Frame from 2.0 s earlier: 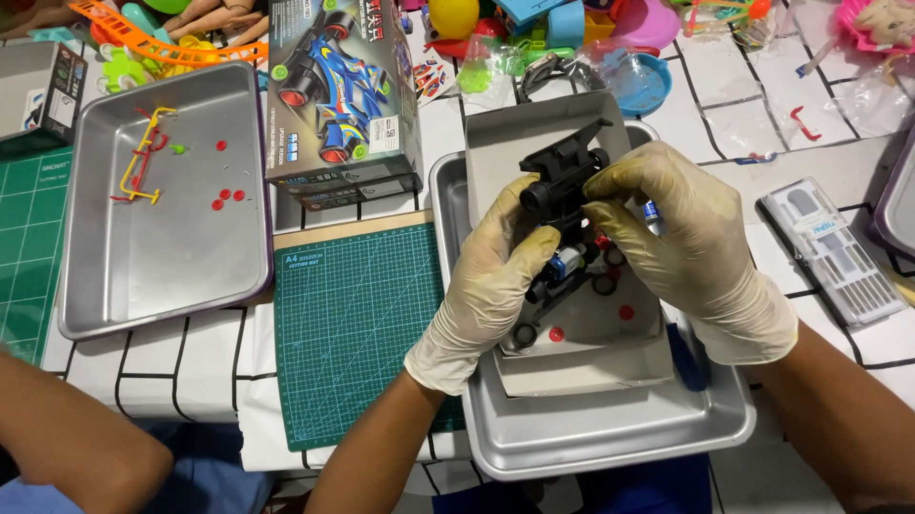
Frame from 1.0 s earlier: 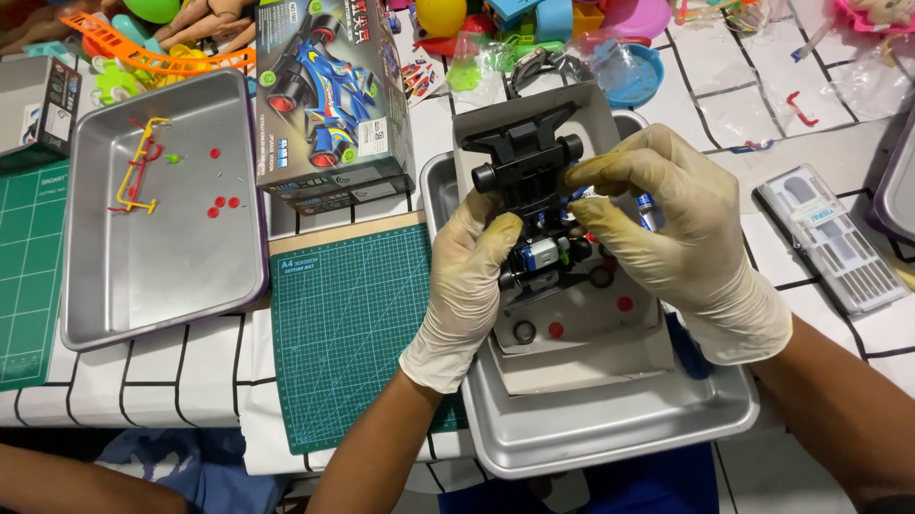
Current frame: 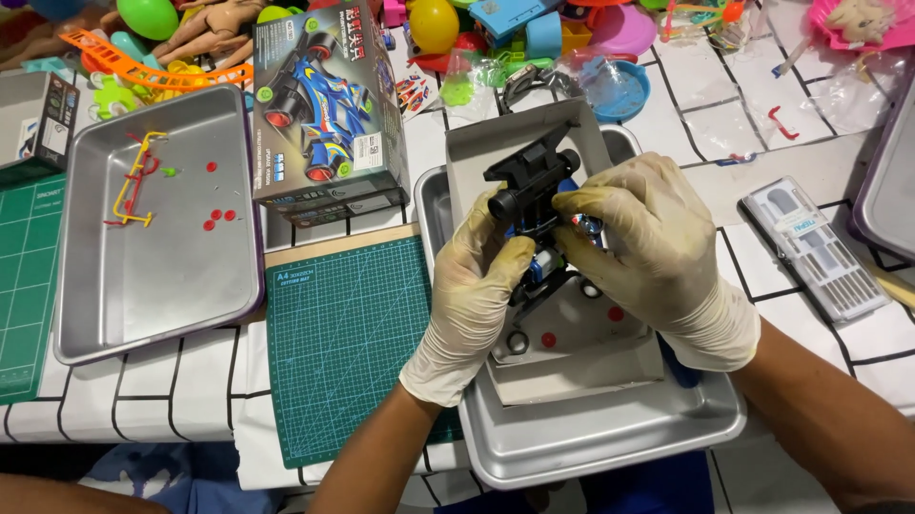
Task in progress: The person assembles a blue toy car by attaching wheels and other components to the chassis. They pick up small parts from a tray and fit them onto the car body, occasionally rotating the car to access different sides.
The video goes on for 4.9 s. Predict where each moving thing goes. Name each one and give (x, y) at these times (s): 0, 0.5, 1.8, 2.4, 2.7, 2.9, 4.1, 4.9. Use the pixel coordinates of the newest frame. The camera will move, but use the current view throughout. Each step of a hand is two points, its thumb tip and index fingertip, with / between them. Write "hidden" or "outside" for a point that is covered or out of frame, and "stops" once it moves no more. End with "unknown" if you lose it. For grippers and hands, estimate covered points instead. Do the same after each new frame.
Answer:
black toy car chassis: (538, 226) (537, 224) (538, 228) (547, 231) (552, 234) (541, 237) (490, 231) (485, 221)
blue toy car body shell: (569, 188) (569, 188) hidden hidden hidden hidden (552, 194) (541, 164)
left hand: (529, 240)/(527, 193) (535, 243)/(524, 197) (526, 240)/(528, 208) (544, 242)/(543, 208) (537, 239)/(532, 210) (521, 234)/(501, 175) (463, 203)/(434, 141) (453, 183)/(411, 123)
right hand: (560, 208)/(566, 194) (558, 208)/(570, 198) (553, 229)/(554, 203) (571, 218)/(592, 178) (557, 230)/(562, 180) (547, 237)/(554, 179) (561, 222)/(573, 165) (575, 187)/(566, 157)

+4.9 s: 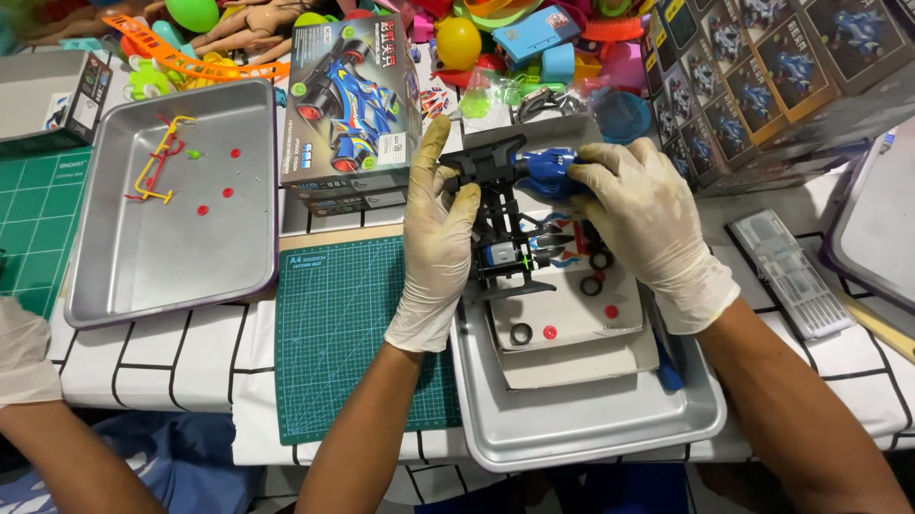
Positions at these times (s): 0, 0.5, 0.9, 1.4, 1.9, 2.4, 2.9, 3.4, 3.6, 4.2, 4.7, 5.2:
black toy car chassis: (499, 218) (499, 219) (505, 216) (505, 214) (510, 202) (506, 194) (502, 204) (505, 197) (506, 195) (505, 197) (494, 202) (493, 201)
blue toy car body shell: (553, 171) (559, 172) (559, 172) (559, 172) (559, 172) (559, 175) (523, 176) (512, 185) (517, 181) (520, 183) (507, 193) (506, 192)
left hand: (473, 181)/(441, 123) (476, 187)/(473, 145) (483, 211)/(482, 147) (483, 213)/(481, 145) (488, 200)/(443, 121) (490, 202)/(438, 125) (500, 196)/(483, 167) (471, 194)/(458, 163) (487, 209)/(482, 161) (523, 220)/(501, 161) (529, 213)/(532, 174) (521, 206)/(521, 179)
right hand: (581, 198)/(575, 168) (587, 224)/(591, 207) (580, 277)/(590, 254) (579, 262)/(589, 250) (597, 219)/(597, 206) (582, 204)/(585, 145) (552, 236)/(571, 177) (538, 247)/(551, 185) (544, 238)/(558, 181) (550, 235)/(565, 183) (544, 244)/(553, 194) (536, 267)/(556, 198)

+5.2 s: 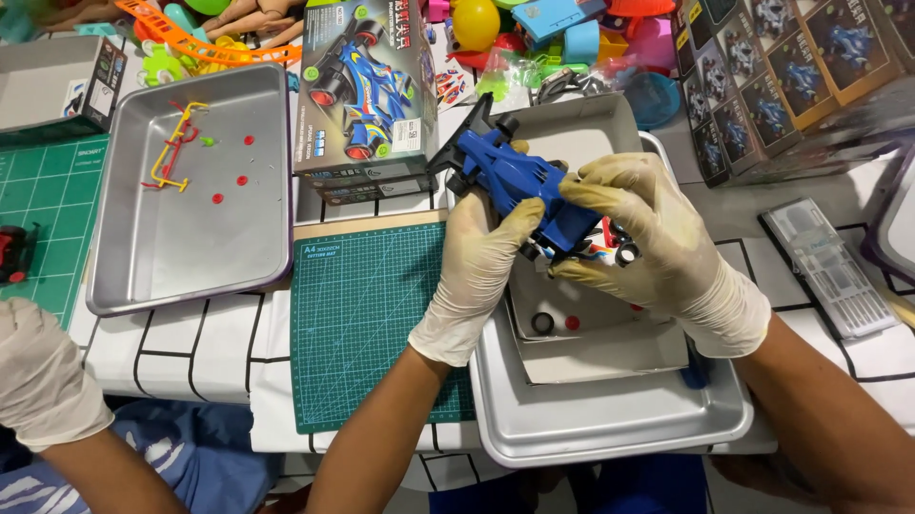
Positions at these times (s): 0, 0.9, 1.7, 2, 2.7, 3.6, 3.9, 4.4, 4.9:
black toy car chassis: (509, 193) (492, 183) (477, 175) (488, 180) (508, 187) (519, 187) (524, 186) (531, 180) (528, 177)
blue toy car body shell: (523, 184) (498, 173) (484, 164) (493, 170) (515, 176) (528, 178) (533, 172) (539, 167) (537, 164)
left hand: (539, 198)/(538, 170) (498, 181)/(500, 161) (487, 172)/(483, 166) (498, 190)/(490, 173) (522, 196)/(514, 173) (530, 198)/(537, 166) (558, 234)/(560, 181) (574, 215)/(581, 181) (554, 211)/(565, 167)
right hand: (553, 262)/(576, 191) (586, 214)/(606, 170) (600, 213)/(608, 203) (571, 237)/(586, 215) (577, 207)/(594, 198) (598, 191)/(614, 196) (612, 190)/(627, 177) (611, 177)/(637, 165) (607, 176)/(623, 167)

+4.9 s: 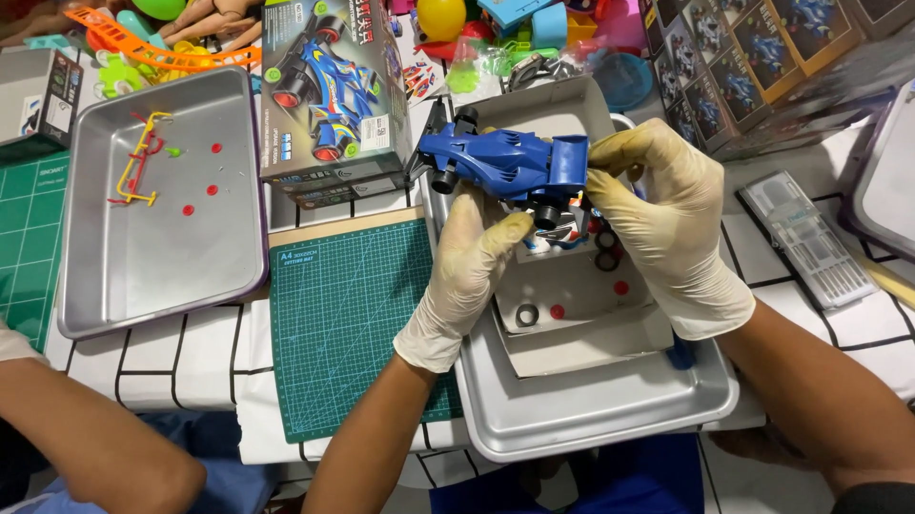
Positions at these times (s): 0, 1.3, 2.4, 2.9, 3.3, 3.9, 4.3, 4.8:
blue toy car body shell: (508, 160) (499, 167) (513, 174) (512, 174) (508, 173) (487, 166) (493, 168) (502, 168)
left hand: (528, 208)/(538, 160) (486, 203)/(470, 231) (501, 196)/(518, 199) (512, 194)/(523, 152) (493, 182)/(510, 158) (465, 173)/(492, 149) (468, 176)/(490, 147) (502, 190)/(510, 151)
right hand: (581, 168)/(596, 157) (619, 168)/(598, 167) (542, 218)/(576, 147) (534, 225)/(573, 154) (529, 250)/(568, 154) (566, 195)/(587, 174) (554, 196)/(577, 186) (561, 190)/(573, 184)

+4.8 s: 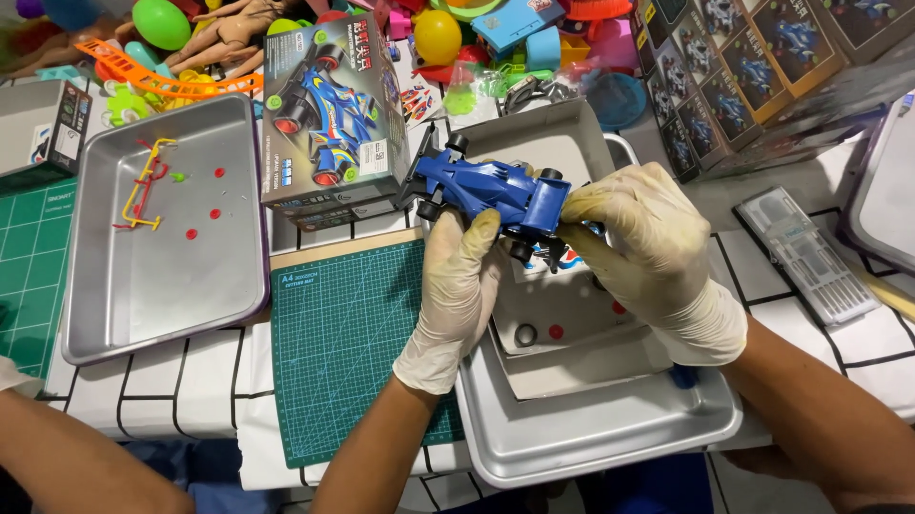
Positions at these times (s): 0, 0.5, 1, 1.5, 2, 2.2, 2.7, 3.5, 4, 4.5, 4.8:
black toy car chassis: (486, 201) (490, 203) (488, 202) (486, 202) (483, 199) (480, 197) (481, 199) (457, 194) (446, 194) (448, 192) (458, 195)
blue toy car body shell: (493, 191) (498, 194) (496, 194) (495, 194) (490, 191) (487, 191) (488, 192) (462, 187) (451, 186) (452, 184) (462, 189)
left hand: (494, 213)/(502, 174) (499, 216)/(504, 182) (507, 218)/(504, 187) (497, 220)/(494, 191) (488, 218)/(487, 190) (490, 225)/(484, 197) (493, 225)/(488, 201) (474, 205)/(461, 160) (455, 201)/(447, 180) (461, 195)/(449, 177) (471, 193)/(463, 179)
right hand: (552, 212)/(562, 207) (558, 206)/(582, 198) (555, 209)/(588, 185) (557, 204)/(578, 196) (557, 205)/(572, 198) (548, 224)/(573, 193) (548, 222)/(573, 197) (578, 197)/(594, 165) (600, 220)/(605, 209) (561, 232)/(534, 216) (550, 241)/(515, 229)

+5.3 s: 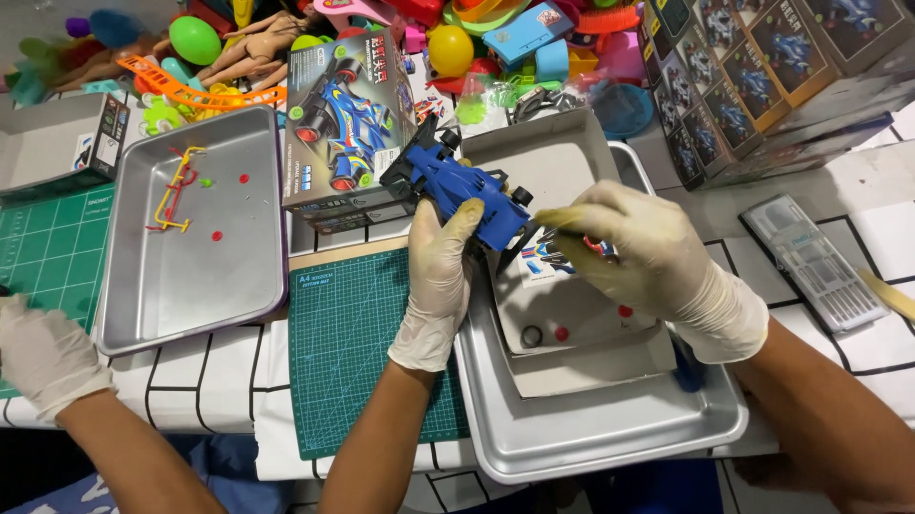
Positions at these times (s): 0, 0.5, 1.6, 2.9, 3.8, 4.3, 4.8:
black toy car chassis: (463, 197) (534, 242) (548, 243) (566, 295) (574, 311) (492, 222) (477, 205)
blue toy car body shell: (469, 193) (529, 248) (542, 252) (554, 304) (564, 325) (496, 226) (486, 208)
left hand: (474, 203)/(465, 177) (556, 254)/(553, 248) (572, 265)/(568, 204) (572, 317)/(590, 292) (585, 358)/(598, 292) (505, 221)/(541, 205) (497, 213)/(496, 176)
right hand: (553, 237)/(543, 214) (587, 215)/(597, 176) (569, 216)/(596, 176) (659, 307)/(528, 195) (647, 332)/(548, 224) (618, 254)/(601, 226) (610, 237)/(626, 241)

